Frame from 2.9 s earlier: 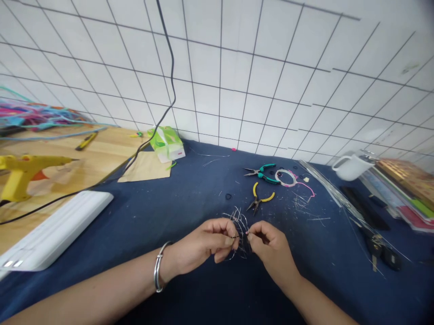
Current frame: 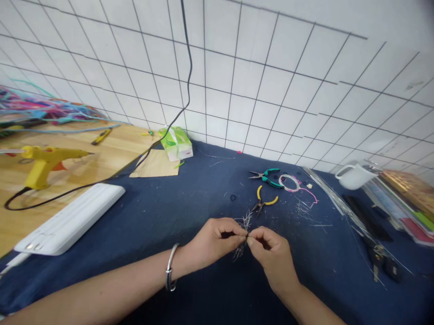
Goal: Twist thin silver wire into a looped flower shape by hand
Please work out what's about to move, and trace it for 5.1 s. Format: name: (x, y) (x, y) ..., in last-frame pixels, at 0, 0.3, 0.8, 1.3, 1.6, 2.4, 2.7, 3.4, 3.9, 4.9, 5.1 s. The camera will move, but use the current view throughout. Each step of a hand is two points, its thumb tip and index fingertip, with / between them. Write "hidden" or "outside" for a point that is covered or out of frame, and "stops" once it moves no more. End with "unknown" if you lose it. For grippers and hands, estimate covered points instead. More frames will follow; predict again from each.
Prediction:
silver wire looped flower: (244, 235) (246, 225) (239, 193) (239, 200) (242, 206) (245, 216) (244, 217) (246, 218) (241, 223) (238, 224) (238, 223)
left hand: (245, 238)/(248, 239) (241, 230)/(246, 230) (230, 198)/(234, 198) (233, 200)/(237, 202) (233, 198)/(237, 200) (233, 198)/(236, 200) (238, 196)/(237, 197) (239, 197)/(236, 198) stops
right hand: (251, 239)/(251, 246) (251, 229)/(249, 235) (240, 199)/(238, 203) (244, 192)/(235, 186) (247, 192)/(238, 191) (242, 194)/(241, 198) (243, 195)/(240, 197) (240, 195)/(237, 201) (240, 200)/(240, 203) (240, 205)/(243, 207) (241, 205)/(244, 206)

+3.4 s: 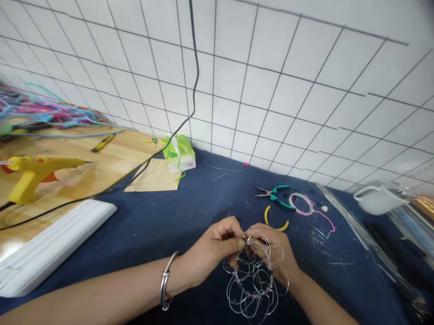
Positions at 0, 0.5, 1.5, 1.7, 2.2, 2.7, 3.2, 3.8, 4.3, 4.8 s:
silver wire looped flower: (254, 278) (247, 283) (242, 283) (242, 283) (239, 286) (234, 288) (227, 303) (235, 283) (233, 277) (237, 260)
left hand: (245, 242)/(241, 241) (241, 247)/(241, 240) (245, 246)/(241, 241) (244, 246)/(242, 243) (241, 259)/(244, 245) (231, 256)/(236, 255) (226, 267)/(237, 281) (229, 253)/(239, 262) (229, 250)/(238, 259) (244, 257)/(245, 233)
right hand: (247, 239)/(242, 245) (246, 244)/(246, 246) (246, 249)/(250, 251) (247, 248)/(251, 251) (251, 254)/(252, 258) (250, 252)/(249, 257) (252, 247)/(251, 258) (248, 251)/(244, 260) (247, 246)/(244, 256) (255, 241)/(253, 249)

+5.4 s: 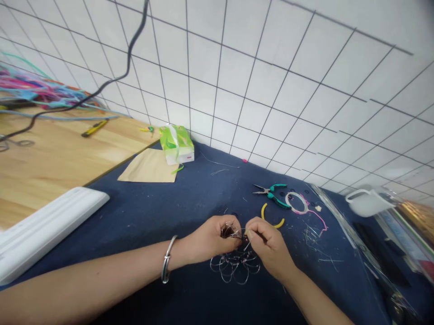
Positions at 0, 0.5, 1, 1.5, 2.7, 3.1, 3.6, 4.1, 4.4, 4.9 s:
silver wire looped flower: (235, 255) (233, 255) (234, 251) (229, 259) (232, 247) (233, 251) (231, 248) (235, 239) (235, 236) (239, 245)
left hand: (240, 242)/(238, 239) (238, 244)/(238, 241) (239, 240)/(238, 236) (236, 250)/(236, 245) (239, 232)/(237, 228) (242, 232)/(236, 230) (237, 232)/(234, 230) (236, 219)/(234, 221) (233, 219)/(230, 216) (236, 224)/(234, 232)
right hand: (251, 231)/(249, 240) (250, 231)/(251, 236) (262, 221)/(263, 228) (270, 218)/(282, 227) (249, 232)/(245, 228) (241, 241)/(241, 232) (246, 232)/(245, 232) (253, 221)/(253, 226) (251, 225)/(253, 224) (256, 228)/(255, 230)

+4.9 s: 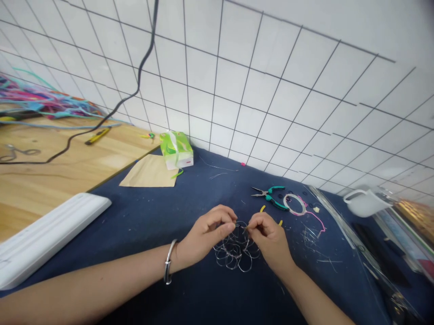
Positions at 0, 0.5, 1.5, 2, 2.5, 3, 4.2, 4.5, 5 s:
silver wire looped flower: (236, 246) (239, 227) (238, 237) (241, 248) (238, 253) (236, 254) (239, 238) stops
left hand: (232, 225)/(230, 232) (229, 213)/(228, 201) (234, 219)/(235, 225) (238, 226)/(243, 216) (239, 233)/(237, 232) (237, 232)/(233, 232) (230, 239)/(226, 245) (233, 243)/(231, 245) (232, 244)/(231, 247)
right hand: (252, 228)/(251, 231) (260, 223)/(262, 231) (253, 230)/(254, 219) (250, 233)/(246, 231) (248, 236)/(243, 235) (245, 238)/(240, 237) (247, 247)/(245, 249) (249, 242)/(246, 242) (249, 245)/(246, 247)

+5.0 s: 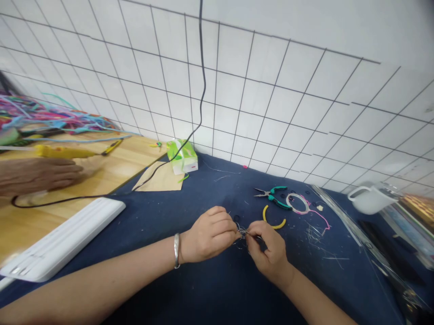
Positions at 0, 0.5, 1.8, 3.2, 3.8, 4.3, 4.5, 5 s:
left hand: (236, 237)/(235, 239) (236, 235)/(234, 237) (235, 231)/(234, 233) (236, 233)/(234, 234) (231, 236)/(232, 240) (233, 232)/(238, 233) (233, 233)/(243, 230) (231, 226)/(240, 227)
right hand: (252, 237)/(249, 239) (251, 239)/(247, 239) (251, 236)/(247, 236) (252, 229)/(251, 233) (245, 235)/(245, 238) (243, 239)/(245, 245) (245, 236)/(248, 242) (248, 232)/(252, 239)

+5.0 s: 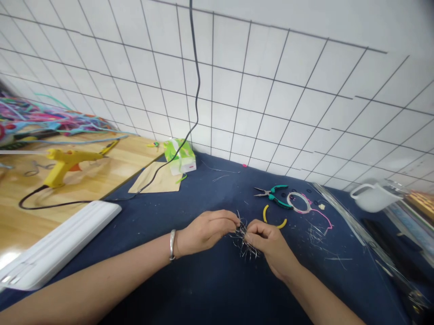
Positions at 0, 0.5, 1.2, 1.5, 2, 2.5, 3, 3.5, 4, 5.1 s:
silver wire looped flower: (245, 237) (243, 239) (240, 239) (240, 239) (241, 237) (247, 220) (247, 218) (245, 218) (244, 220) (242, 218)
left hand: (229, 230)/(238, 231) (231, 235)/(238, 238) (231, 244)/(234, 246) (231, 252)/(229, 256) (228, 244)/(230, 249) (231, 230)/(236, 230) (236, 222)/(232, 220) (236, 225)/(233, 229) (238, 228)/(235, 232) (237, 230)/(233, 233)
right hand: (247, 236)/(251, 243) (245, 235)/(250, 243) (241, 240)/(247, 248) (241, 242)/(247, 249) (245, 238)/(250, 245) (252, 232)/(252, 237) (250, 236)/(247, 238) (250, 233)/(245, 234) (251, 229)/(247, 232) (252, 235)/(248, 232)

